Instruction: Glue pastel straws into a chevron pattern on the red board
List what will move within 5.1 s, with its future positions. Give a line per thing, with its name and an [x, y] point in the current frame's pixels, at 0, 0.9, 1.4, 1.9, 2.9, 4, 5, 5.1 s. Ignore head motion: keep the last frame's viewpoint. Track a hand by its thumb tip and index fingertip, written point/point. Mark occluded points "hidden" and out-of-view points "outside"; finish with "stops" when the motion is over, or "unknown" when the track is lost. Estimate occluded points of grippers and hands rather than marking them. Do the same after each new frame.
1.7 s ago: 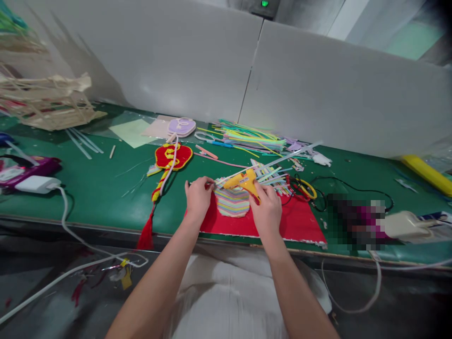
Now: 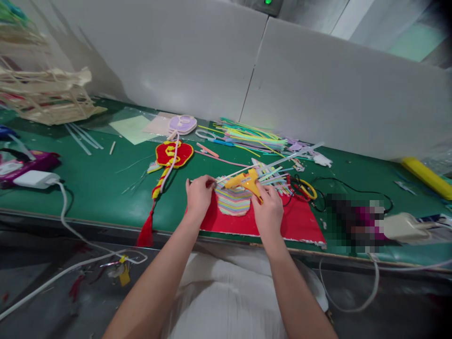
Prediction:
yellow hot glue gun: [246, 180] [255, 185] [260, 187] [263, 189] [315, 176] [311, 181] stops
pale pastel straw: [232, 175] [234, 174] [234, 174] [235, 174] [239, 174] [254, 187] stops
left hand: [212, 184]/[216, 183] [212, 184]/[217, 183] [212, 184]/[217, 183] [213, 184]/[217, 183] [214, 182]/[216, 183] [221, 178]/[228, 176] [221, 193]/[228, 182] [224, 199]/[229, 186]
right hand: [258, 194]/[255, 182] [266, 200]/[263, 187] [271, 203]/[269, 189] [272, 203]/[272, 190] [308, 183]/[320, 183] [272, 179]/[270, 182] [265, 180]/[267, 186] [264, 180]/[266, 185]

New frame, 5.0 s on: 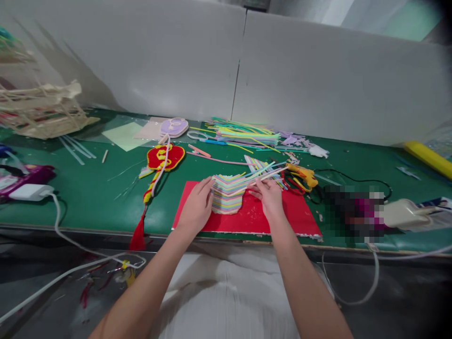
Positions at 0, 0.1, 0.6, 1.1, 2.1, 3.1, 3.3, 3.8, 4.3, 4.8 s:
left hand: [211, 193]/[218, 182] [214, 199]/[220, 185] [224, 209]/[228, 198] [217, 203]/[214, 191] [219, 205]/[220, 192] [219, 206]/[220, 192] [219, 206]/[220, 192] [224, 211]/[227, 199] stops
right hand: [255, 177]/[258, 182] [254, 177]/[257, 182] [253, 177]/[257, 183] [254, 177]/[257, 183] [253, 179]/[259, 183] [239, 208]/[242, 188] [238, 208]/[242, 189] unknown

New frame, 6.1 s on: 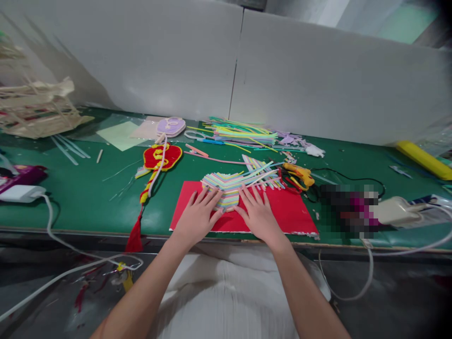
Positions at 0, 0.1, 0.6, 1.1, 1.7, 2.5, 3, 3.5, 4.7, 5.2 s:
pastel chevron craft piece: [227, 191] [227, 191] [227, 191] [227, 191] [227, 191] [227, 191] [227, 191] [227, 191] [227, 191] [217, 190]

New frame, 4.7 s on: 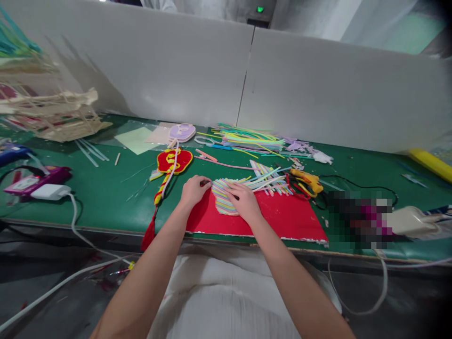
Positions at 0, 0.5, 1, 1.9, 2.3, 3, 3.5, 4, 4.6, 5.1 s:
yellow hot glue gun: [309, 179] [309, 179] [309, 179] [309, 179] [309, 179] [309, 179] [309, 179] [309, 179] [307, 177] [319, 168]
pastel chevron craft piece: [226, 195] [227, 193] [232, 183] [239, 187] [239, 187] [239, 188] [233, 198] [237, 196] stops
left hand: [210, 184]/[211, 183] [219, 177]/[217, 175] [217, 174]/[212, 169] [220, 187]/[218, 184] [220, 188]/[219, 187] [221, 188]/[219, 187] [217, 188]/[214, 173] [224, 196]/[225, 188] [219, 194]/[222, 189] [220, 194]/[223, 190]
right hand: [227, 192]/[221, 189] [228, 191]/[222, 187] [260, 177]/[257, 182] [246, 183]/[243, 181] [246, 183]/[243, 179] [246, 183]/[243, 180] [240, 190]/[238, 184] [255, 180]/[255, 177] [312, 176]/[316, 185] [322, 176]/[325, 178]

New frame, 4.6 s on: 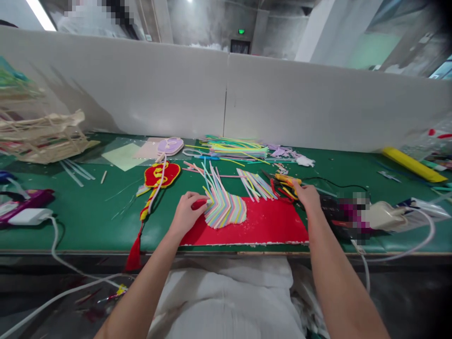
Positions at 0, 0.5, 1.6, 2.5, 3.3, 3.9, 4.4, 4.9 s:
yellow hot glue gun: [291, 182] [300, 173] [244, 194] [246, 199] [240, 206] stops
left hand: [207, 205]/[209, 200] [207, 205]/[210, 201] [206, 204]/[210, 202] [216, 224]/[218, 220] stops
right hand: [295, 181]/[300, 189] [303, 180]/[307, 182] [245, 205]/[253, 196] [250, 211]/[255, 201] [249, 216]/[250, 205] stops

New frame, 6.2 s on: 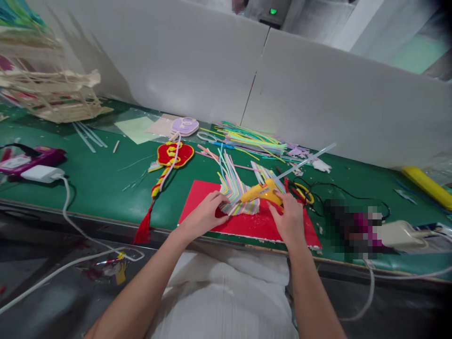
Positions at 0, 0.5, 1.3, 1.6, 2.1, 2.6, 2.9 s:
yellow hot glue gun: [263, 192] [293, 192] stops
right hand: [272, 203]/[274, 193] [288, 199]/[301, 197] [240, 221]/[233, 208] [240, 221]/[232, 208] [239, 223]/[231, 211] [239, 223]/[231, 212] [238, 224]/[232, 205]

